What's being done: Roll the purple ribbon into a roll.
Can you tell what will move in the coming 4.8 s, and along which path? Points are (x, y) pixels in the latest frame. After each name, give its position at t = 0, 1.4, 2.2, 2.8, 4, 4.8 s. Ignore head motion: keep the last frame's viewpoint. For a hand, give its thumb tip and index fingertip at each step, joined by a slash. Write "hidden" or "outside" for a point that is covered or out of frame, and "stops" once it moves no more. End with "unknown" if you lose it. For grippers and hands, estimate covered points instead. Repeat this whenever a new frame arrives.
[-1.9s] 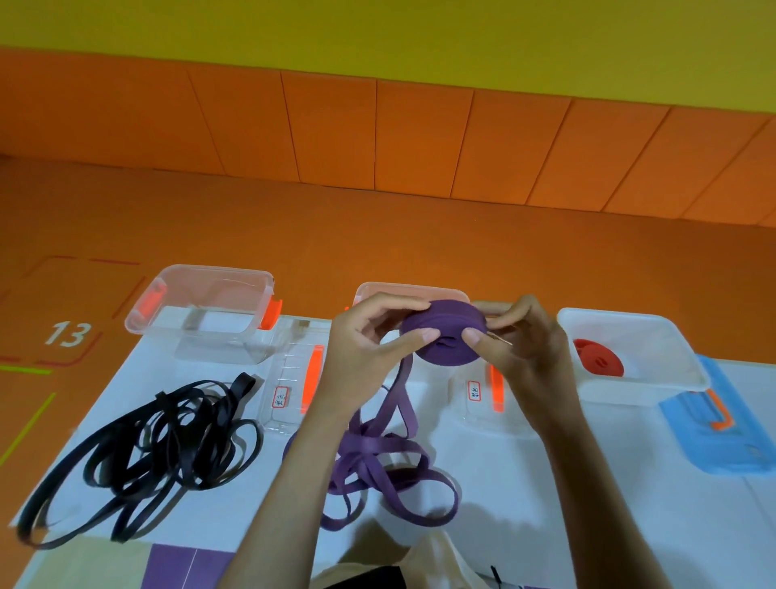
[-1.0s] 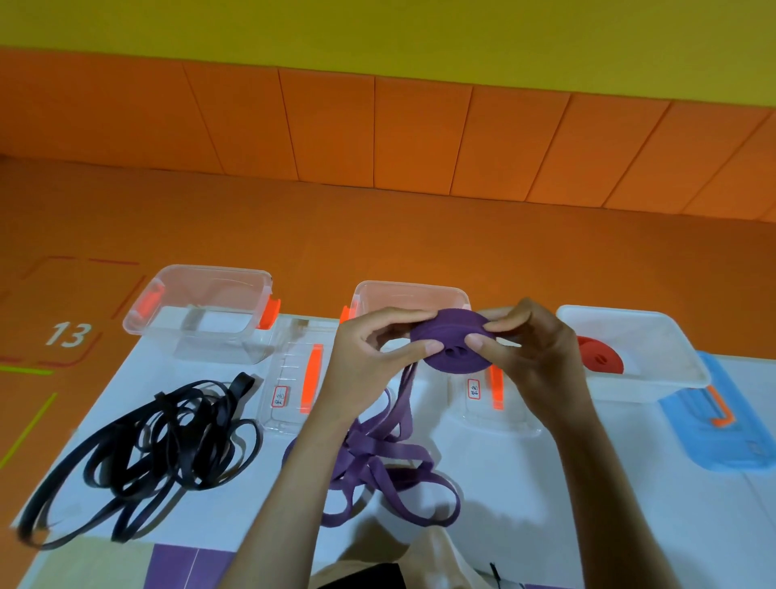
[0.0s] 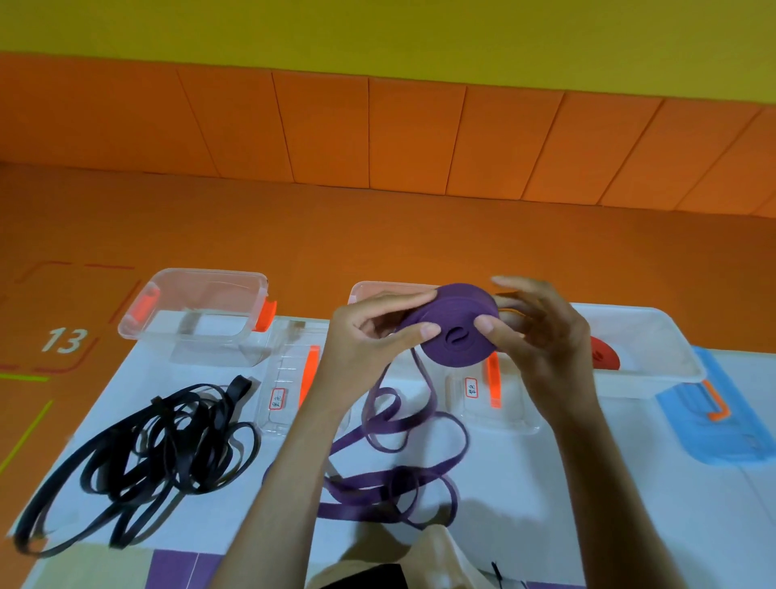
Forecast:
purple ribbon: (456, 327) (461, 346) (460, 356) (452, 356) (452, 364) (437, 381)
left hand: (435, 325)/(432, 286) (437, 339)/(438, 312) (442, 345)/(431, 316) (435, 344)/(434, 315) (435, 349)/(428, 328) (416, 363)/(420, 336)
right hand: (477, 318)/(495, 281) (469, 334)/(496, 319) (462, 349)/(478, 314) (459, 349)/(476, 324) (450, 360)/(453, 319) (446, 370)/(457, 337)

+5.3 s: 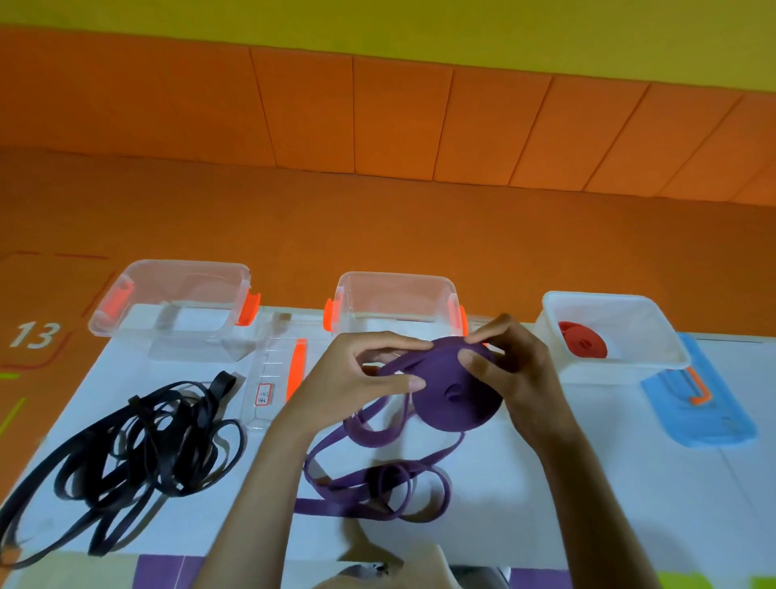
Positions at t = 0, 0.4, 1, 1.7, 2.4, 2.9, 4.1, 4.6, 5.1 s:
purple ribbon: (455, 385) (463, 389) (501, 389) (536, 431) (519, 475) (430, 372) (394, 331) stops
left hand: (424, 378)/(428, 340) (438, 366)/(434, 346) (471, 375)/(466, 346) (504, 395)/(483, 370) (468, 446)/(455, 414) (398, 349)/(382, 345) (381, 318)/(372, 319) (374, 323)/(370, 324) (365, 330)/(369, 325)
right hand: (462, 350)/(471, 341) (462, 364)/(460, 341) (502, 359)/(520, 347) (539, 401)/(550, 384) (533, 432)/(537, 420) (445, 347)/(456, 344) (415, 329)/(406, 323) (405, 330)/(402, 334) (427, 337)/(417, 333)

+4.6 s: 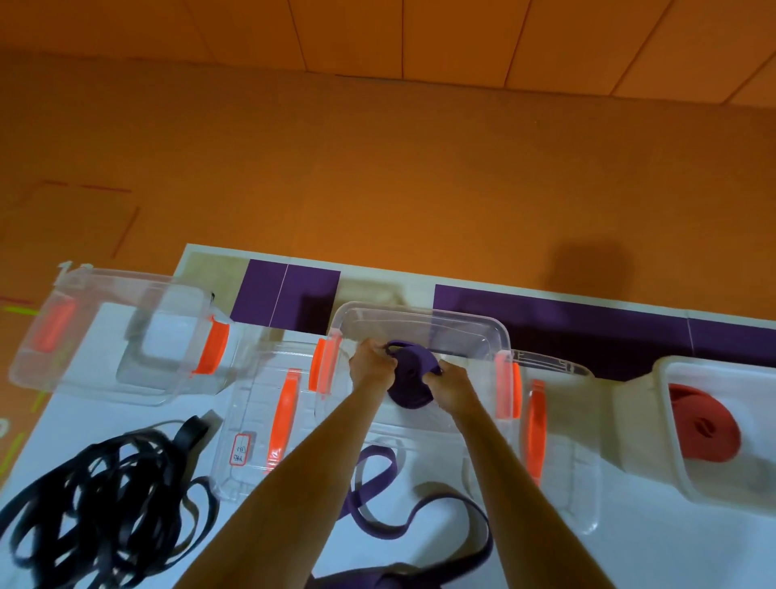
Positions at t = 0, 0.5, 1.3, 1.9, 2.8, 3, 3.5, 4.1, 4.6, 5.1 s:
purple ribbon: (410, 540) (410, 540) (383, 542) outside outside outside outside outside outside outside
left hand: (388, 357)/(384, 353) (353, 435)/(362, 421) outside outside/(330, 576) outside/(401, 558) outside/(402, 571) outside outside outside outside
right hand: (428, 377)/(425, 377) (448, 461)/(434, 447) (362, 475)/(394, 466) outside outside outside/(442, 572) outside outside outside outside

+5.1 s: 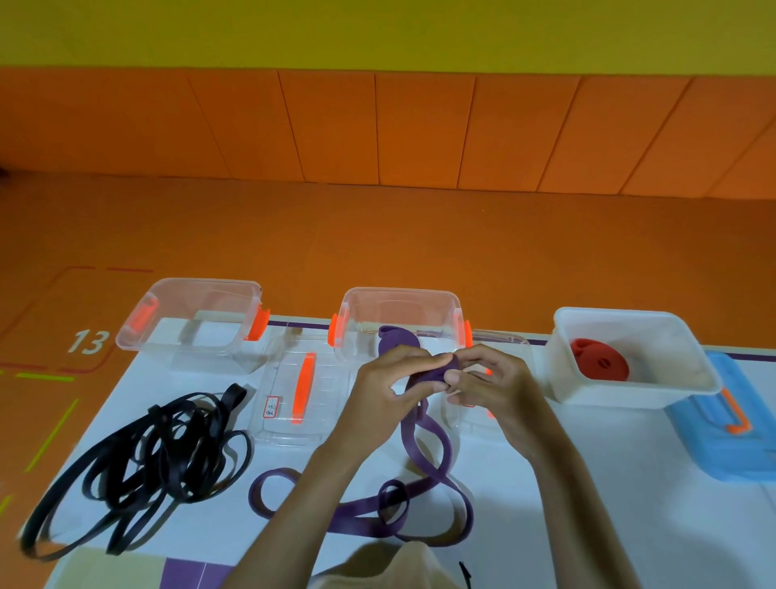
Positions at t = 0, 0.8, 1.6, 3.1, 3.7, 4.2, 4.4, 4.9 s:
purple ribbon: (422, 452) (429, 434) (446, 369) (437, 373) (424, 353) (429, 360) (413, 368) (426, 366)
left hand: (439, 380)/(445, 352) (433, 366)/(434, 347) (443, 381)/(443, 345) (430, 374)/(433, 342) (403, 356)/(405, 322) (415, 367)/(414, 329) (409, 367)/(399, 341) (414, 369)/(410, 336)
right hand: (444, 366)/(444, 359) (438, 372)/(439, 346) (457, 364)/(455, 351) (450, 372)/(448, 353) (436, 352)/(444, 337) (447, 359)/(445, 347) (433, 379)/(434, 362) (442, 362)/(435, 360)

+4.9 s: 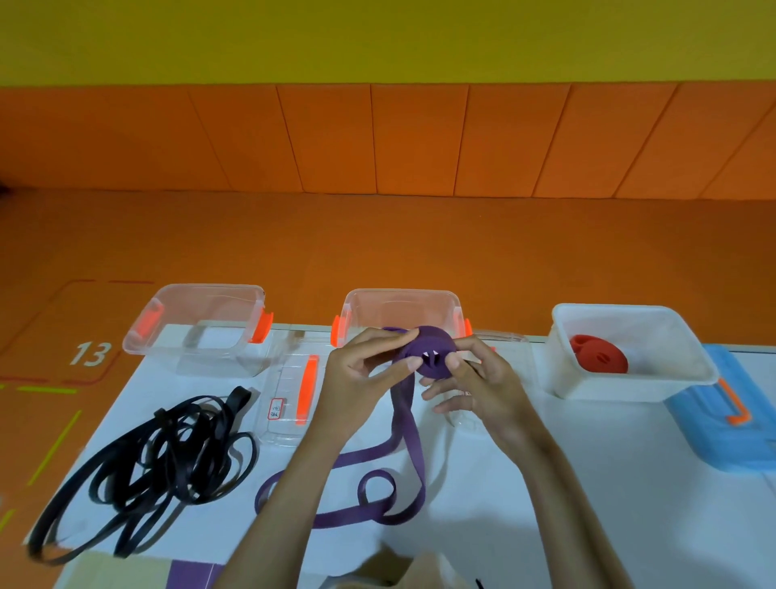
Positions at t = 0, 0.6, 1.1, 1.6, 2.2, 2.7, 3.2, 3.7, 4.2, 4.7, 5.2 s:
purple ribbon: (428, 353) (432, 352) (438, 358) (454, 358) (469, 384) (458, 383) (451, 394) (448, 399) (456, 396) (462, 399) (483, 393)
left hand: (417, 356)/(413, 324) (422, 355)/(414, 336) (436, 360)/(429, 335) (448, 360)/(435, 332) (464, 371)/(461, 346) (445, 379)/(447, 349) (435, 393)/(442, 359) (435, 399)/(437, 358) (443, 397)/(431, 345) (446, 401)/(441, 366) (460, 385)/(455, 347)
right hand: (444, 349)/(436, 349) (443, 346)/(441, 335) (453, 352)/(448, 335) (468, 363)/(466, 344) (485, 382)/(483, 368) (467, 392)/(473, 372) (462, 401)/(467, 385) (463, 404)/(461, 391) (475, 403)/(476, 383) (485, 399)/(484, 376) (508, 393)/(514, 378)

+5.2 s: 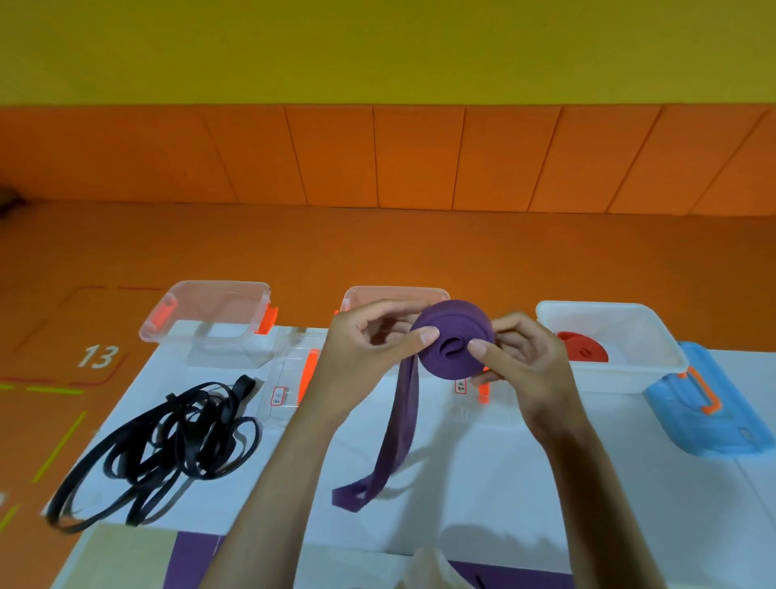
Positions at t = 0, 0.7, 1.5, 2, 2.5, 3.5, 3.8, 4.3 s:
purple ribbon: (452, 341) (440, 336) (446, 318) (450, 314) (452, 303) (437, 311) (431, 324) (432, 330)
left hand: (433, 332)/(430, 305) (429, 324)/(426, 312) (428, 321)/(422, 296) (435, 305)/(431, 283) (434, 299)/(433, 265) (424, 305)/(428, 281) (424, 309)/(417, 288) (427, 315)/(421, 296)
right hand: (472, 339)/(480, 332) (468, 316)/(465, 317) (466, 318)/(469, 314) (462, 328)/(474, 321) (462, 322)/(470, 304) (456, 320)/(458, 306) (450, 334)/(453, 318) (451, 344)/(456, 324)

